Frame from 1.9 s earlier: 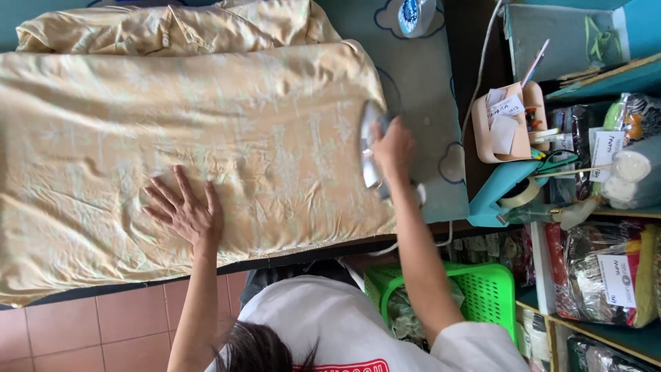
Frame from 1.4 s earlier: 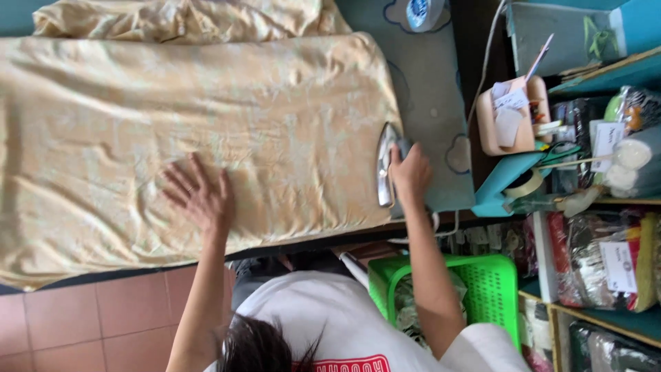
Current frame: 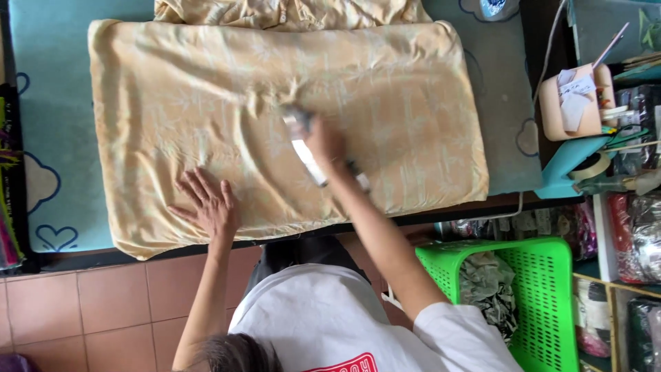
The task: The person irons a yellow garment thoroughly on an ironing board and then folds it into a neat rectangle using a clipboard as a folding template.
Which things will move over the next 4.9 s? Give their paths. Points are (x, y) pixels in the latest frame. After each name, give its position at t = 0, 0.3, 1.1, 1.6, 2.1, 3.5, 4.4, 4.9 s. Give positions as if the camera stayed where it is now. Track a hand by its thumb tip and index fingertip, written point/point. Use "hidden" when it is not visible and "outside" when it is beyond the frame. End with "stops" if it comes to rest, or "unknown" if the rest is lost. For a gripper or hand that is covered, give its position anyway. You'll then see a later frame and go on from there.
grey and silver clothes iron: (311, 146) (447, 115) (432, 130) (308, 130) (202, 185) (155, 155) (461, 136) (498, 153)
yellow bamboo-print garment: (287, 124) (287, 124) (287, 124) (287, 124) (306, 116) (292, 120) stops
left hand: (224, 179)/(197, 167) (227, 178)/(197, 171) (317, 172)/(301, 148) (156, 195)/(124, 185) (141, 206)/(137, 212) (122, 225)/(105, 216) (316, 172)/(291, 153) (356, 164)/(334, 141)
right hand: (298, 125)/(313, 129) (452, 88)/(465, 96) (428, 104)/(443, 110) (299, 109)/(314, 115) (178, 186)/(198, 175) (134, 139)/(157, 135) (466, 113)/(479, 121) (498, 135)/(510, 146)

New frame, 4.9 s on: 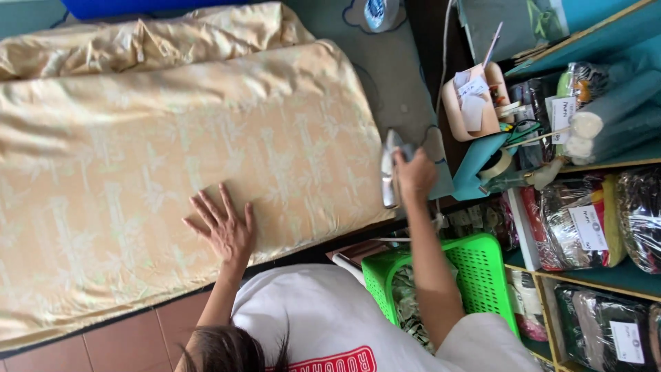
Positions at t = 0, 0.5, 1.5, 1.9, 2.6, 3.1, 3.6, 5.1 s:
grey and silver clothes iron: (398, 170) (421, 97) (419, 104) (419, 104) (419, 104) (419, 104) (419, 104) (345, 154)
yellow bamboo-print garment: (186, 165) (186, 165) (181, 168) (159, 165) (130, 137) (141, 159) (159, 154) (159, 154)
left hand: (250, 205)/(221, 185) (238, 209)/(209, 190) outside outside outside (150, 253)/(163, 228) (167, 273)/(177, 230) (234, 218)/(217, 195)
right hand: (396, 151)/(411, 160) (425, 105)/(428, 108) (366, 121)/(381, 119) (366, 118)/(372, 115) (334, 98)/(351, 84) (376, 163)/(386, 167) (396, 157)/(417, 153) (330, 142)/(350, 146)

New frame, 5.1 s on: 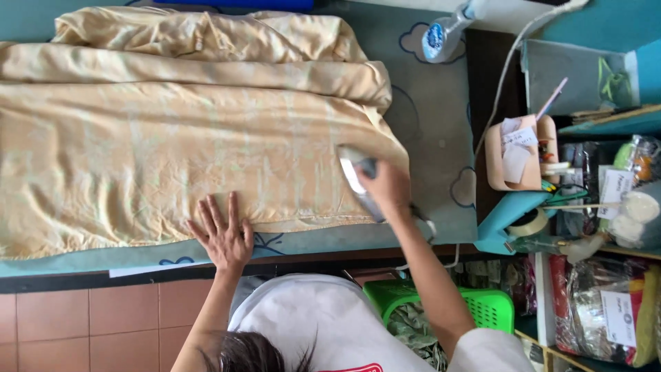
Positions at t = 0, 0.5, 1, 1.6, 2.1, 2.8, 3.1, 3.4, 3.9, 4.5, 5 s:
grey and silver clothes iron: (367, 181) (308, 202) (348, 181) (226, 223) (171, 194) (91, 201) (76, 215) (41, 143) (42, 244) (92, 217) (313, 182)
left hand: (244, 218)/(233, 193) (244, 226)/(232, 202) (244, 227)/(232, 203) (141, 238)/(113, 221) (35, 240)/outside outside (6, 248)/(3, 251) (1, 259)/outside outside (45, 255)/outside (174, 204)/(147, 179)
right hand: (354, 166)/(374, 174) (286, 209)/(306, 201) (337, 170)/(360, 172) (203, 237)/(227, 228) (138, 197)/(166, 186) (48, 197)/(86, 189) (39, 217)/(72, 207) outside/(18, 122) outside/(29, 239) (52, 216)/(78, 207) (307, 165)/(324, 176)

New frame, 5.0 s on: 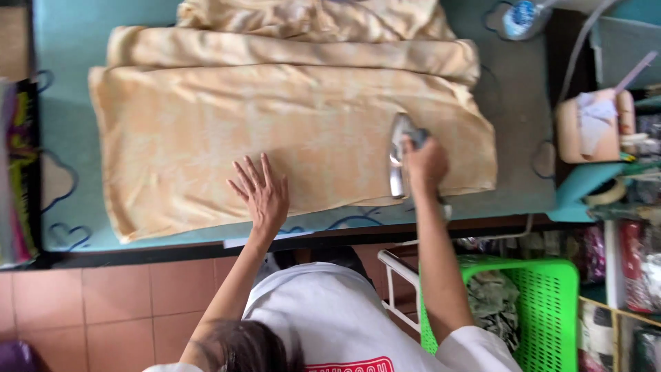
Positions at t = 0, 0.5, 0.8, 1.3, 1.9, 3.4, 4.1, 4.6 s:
grey and silver clothes iron: (407, 156) (395, 148) (248, 133) (295, 125) (496, 148) (592, 51) stops
yellow bamboo-print garment: (291, 119) (291, 119) (291, 119) (291, 119) (291, 119) (291, 119) (316, 142) (315, 146)
left hand: (285, 178)/(262, 155) (247, 183)/(217, 170) (189, 199)/(153, 194) (216, 176)/(180, 166) (398, 180)/(394, 149) (302, 219)/(295, 183) (232, 277)/(233, 254) (249, 295)/(244, 280)
right hand: (407, 139)/(421, 149) (386, 133)/(402, 137) (220, 128)/(235, 115) (278, 110)/(296, 111) (496, 130)/(509, 140) (480, 168)/(504, 172) (496, 218)/(485, 224) (446, 252)/(472, 254)

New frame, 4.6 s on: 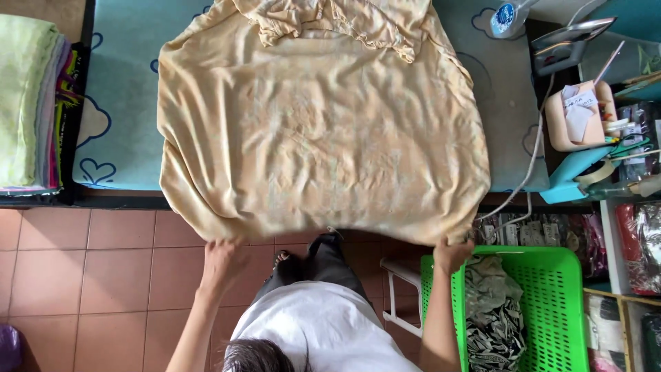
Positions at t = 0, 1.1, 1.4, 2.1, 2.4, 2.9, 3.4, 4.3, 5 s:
grey and silver clothes iron: (566, 45) (566, 45) (566, 45) (499, 67) (374, 154) (283, 106) (402, 125) (495, 138) (579, 54)
left hand: (250, 258)/(247, 242) (420, 169)/(424, 141) (427, 160)/(431, 136) (379, 163)/(376, 136) (260, 145)/(239, 131) (217, 136)/(194, 125) (310, 149)/(301, 124) (397, 156)/(394, 129) (400, 148)/(391, 122)
right hand: (445, 235)/(470, 237) (487, 135)/(499, 134) (527, 88)/(550, 88) (507, 59)/(519, 74) (359, 164)/(370, 156) (263, 95)/(281, 93) (405, 106)/(414, 119) (493, 122)/(506, 135) (571, 69)/(571, 75)

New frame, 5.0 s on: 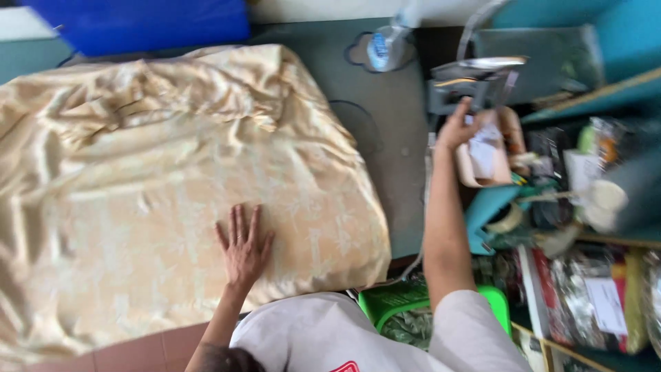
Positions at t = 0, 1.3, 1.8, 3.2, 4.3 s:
grey and silver clothes iron: (470, 86) (449, 90) stops
yellow bamboo-print garment: (191, 191) (168, 205) (193, 261) (186, 239) (190, 238)
left hand: (274, 234)/(257, 207) outside outside (193, 178)/(195, 179) (193, 181)/(195, 183)
right hand: (468, 98)/(471, 103) (313, 231)/(338, 225) (347, 320)/(364, 312) (188, 179)/(189, 175) (189, 191)/(188, 184)

